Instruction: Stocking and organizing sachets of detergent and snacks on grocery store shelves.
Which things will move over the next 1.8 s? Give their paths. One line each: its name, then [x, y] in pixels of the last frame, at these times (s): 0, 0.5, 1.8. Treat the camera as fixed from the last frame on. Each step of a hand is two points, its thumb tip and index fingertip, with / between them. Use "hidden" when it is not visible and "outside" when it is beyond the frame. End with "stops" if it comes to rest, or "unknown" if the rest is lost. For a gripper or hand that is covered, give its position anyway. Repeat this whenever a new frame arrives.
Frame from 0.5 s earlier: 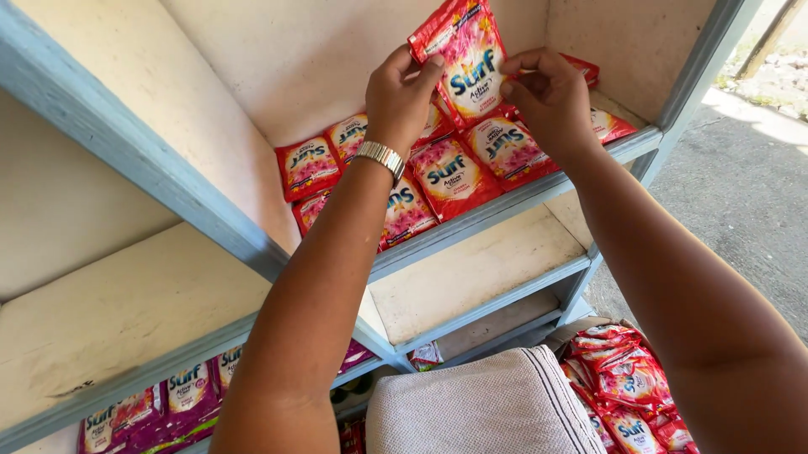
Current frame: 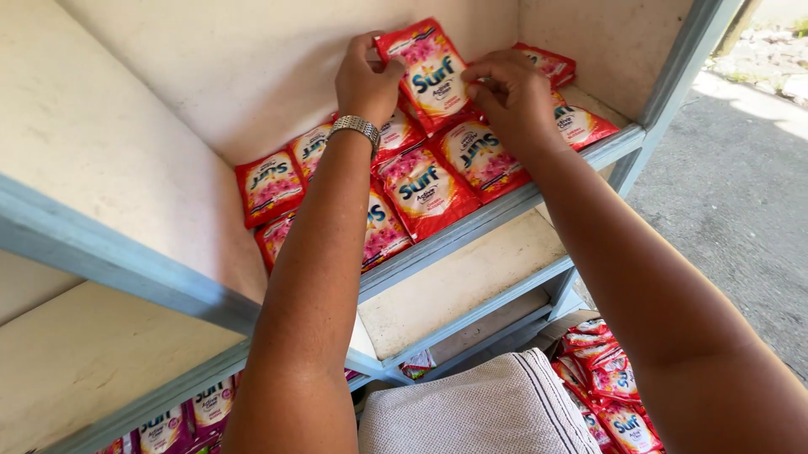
red Surf detergent sachet: [428, 76] [426, 95] [432, 95]
left hand: [401, 58]/[383, 41] [400, 78]/[401, 64] [442, 95]/[427, 64]
right hand: [473, 90]/[470, 77] [470, 104]/[460, 93] [462, 102]/[455, 93]

